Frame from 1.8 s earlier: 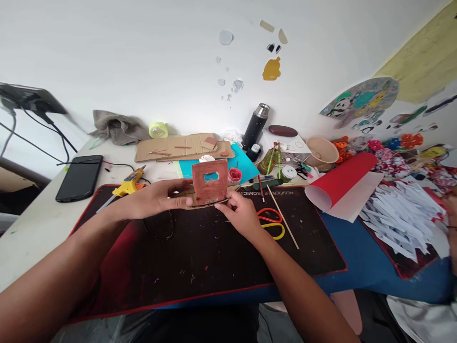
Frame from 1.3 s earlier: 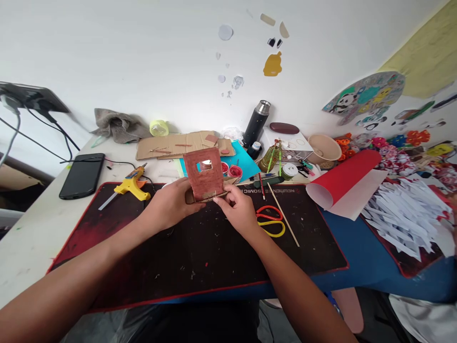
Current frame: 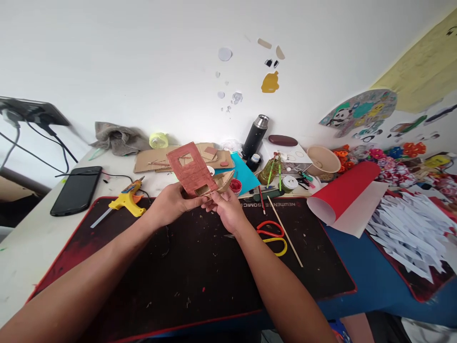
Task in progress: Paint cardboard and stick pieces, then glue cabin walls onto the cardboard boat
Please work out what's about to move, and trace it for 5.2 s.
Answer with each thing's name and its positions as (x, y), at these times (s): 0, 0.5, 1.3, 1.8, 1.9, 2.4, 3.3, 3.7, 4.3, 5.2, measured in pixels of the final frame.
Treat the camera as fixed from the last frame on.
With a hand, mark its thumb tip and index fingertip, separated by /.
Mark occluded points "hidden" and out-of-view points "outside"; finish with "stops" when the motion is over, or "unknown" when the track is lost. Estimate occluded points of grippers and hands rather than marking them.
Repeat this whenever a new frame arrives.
cardboard boat with red-brown cabin wall: (199, 177) (204, 177) (204, 178) (205, 177) (205, 178) (211, 175) (199, 186) (198, 187) (198, 188) (202, 185)
left hand: (211, 198)/(203, 194) (215, 196)/(205, 190) (222, 198)/(208, 193) (220, 197)/(206, 195) (220, 196)/(207, 195) (218, 204)/(213, 180) (192, 199)/(196, 196) (192, 201)/(194, 201) (195, 205)/(202, 199) (209, 212)/(213, 200)
right hand: (210, 191)/(210, 188) (216, 189)/(217, 191) (219, 190)/(220, 193) (215, 195)/(214, 195) (216, 195)/(216, 196) (221, 194)/(221, 194) (217, 199)/(217, 202) (217, 199)/(215, 201) (218, 199)/(214, 200) (221, 196)/(220, 203)

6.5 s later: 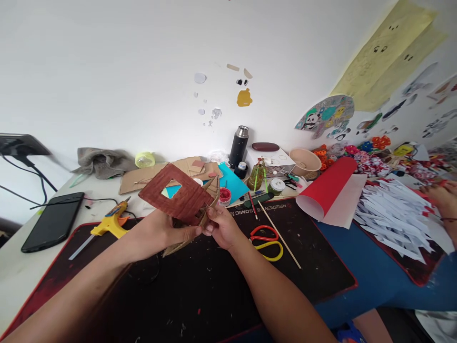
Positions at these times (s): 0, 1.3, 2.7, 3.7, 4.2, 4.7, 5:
cardboard boat with red-brown cabin wall: (187, 200) (191, 199) (191, 196) (184, 197) (184, 193) stops
right hand: (207, 209)/(208, 216) (208, 209)/(208, 213) (208, 210)/(208, 212) (206, 210)/(208, 212) (206, 208)/(204, 211) stops

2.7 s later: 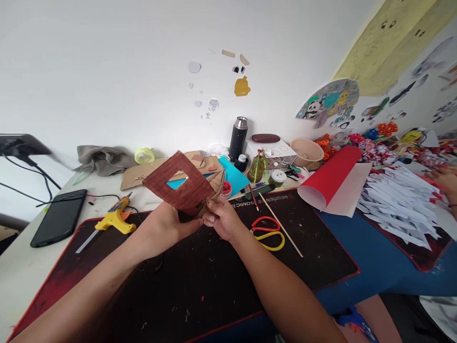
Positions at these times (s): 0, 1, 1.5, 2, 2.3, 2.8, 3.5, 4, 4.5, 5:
cardboard boat with red-brown cabin wall: (189, 189) (182, 189) (182, 186) (180, 184) (181, 185) (182, 186) stops
left hand: (211, 217)/(209, 209) (206, 211)/(208, 205) (205, 212)/(205, 209) (206, 208)/(199, 203) (207, 211)/(205, 205) unknown
right hand: (207, 201)/(208, 205) (205, 202)/(208, 204) (205, 200)/(204, 204) (201, 204)/(201, 202) (200, 205)/(203, 203) (214, 192)/(204, 197) stops

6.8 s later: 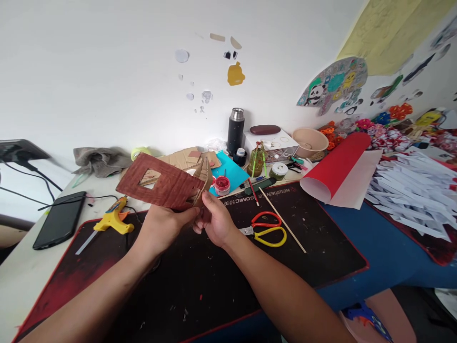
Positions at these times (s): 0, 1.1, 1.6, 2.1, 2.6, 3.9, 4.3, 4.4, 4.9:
cardboard boat with red-brown cabin wall: (173, 186) (174, 187) (178, 191) (179, 192) (179, 195) (176, 188) (167, 181) stops
right hand: (202, 190)/(194, 200) (203, 190)/(195, 200) (208, 185)/(200, 202) (212, 181)/(195, 198) (211, 184)/(194, 200) (199, 193)/(197, 200) (193, 198)/(187, 198) (191, 200)/(187, 199) (193, 203)/(188, 199)

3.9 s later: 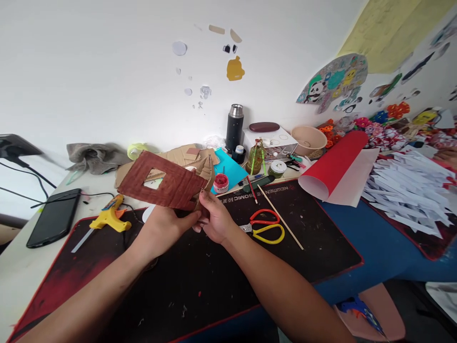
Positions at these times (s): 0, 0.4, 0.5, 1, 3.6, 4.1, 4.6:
cardboard boat with red-brown cabin wall: (176, 186) (166, 179) (165, 179) (163, 180) (171, 207) (170, 209) (179, 206)
left hand: (207, 209)/(203, 209) (202, 205)/(196, 210) (201, 207)/(194, 213) (203, 210)/(195, 222) unknown
right hand: (199, 190)/(196, 197) (193, 196)/(186, 195) (191, 198)/(186, 196) (193, 201)/(187, 197) (194, 196)/(193, 206) (191, 198)/(193, 209) (190, 195)/(190, 210)

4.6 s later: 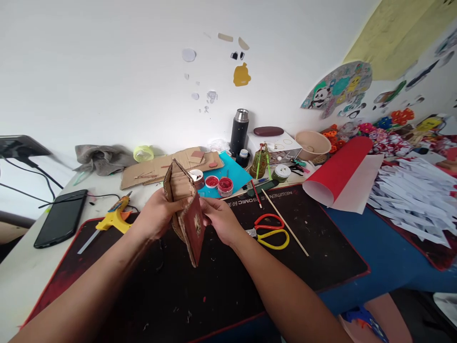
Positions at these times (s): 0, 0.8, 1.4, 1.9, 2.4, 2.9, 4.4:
cardboard boat with red-brown cabin wall: (186, 210) (188, 208) (191, 206) (193, 205) (184, 195) (197, 197) (192, 188)
left hand: (200, 191)/(200, 191) (202, 204)/(196, 196) (203, 206)/(196, 198) (202, 201)/(194, 191) (191, 186)/(186, 181) (192, 184)/(193, 180) (183, 177)/(194, 179)
right hand: (197, 199)/(196, 214) (205, 192)/(197, 197) (208, 190)/(196, 189) (208, 190)/(200, 189) (195, 202)/(193, 197) (202, 201)/(199, 197) (193, 205)/(197, 206)

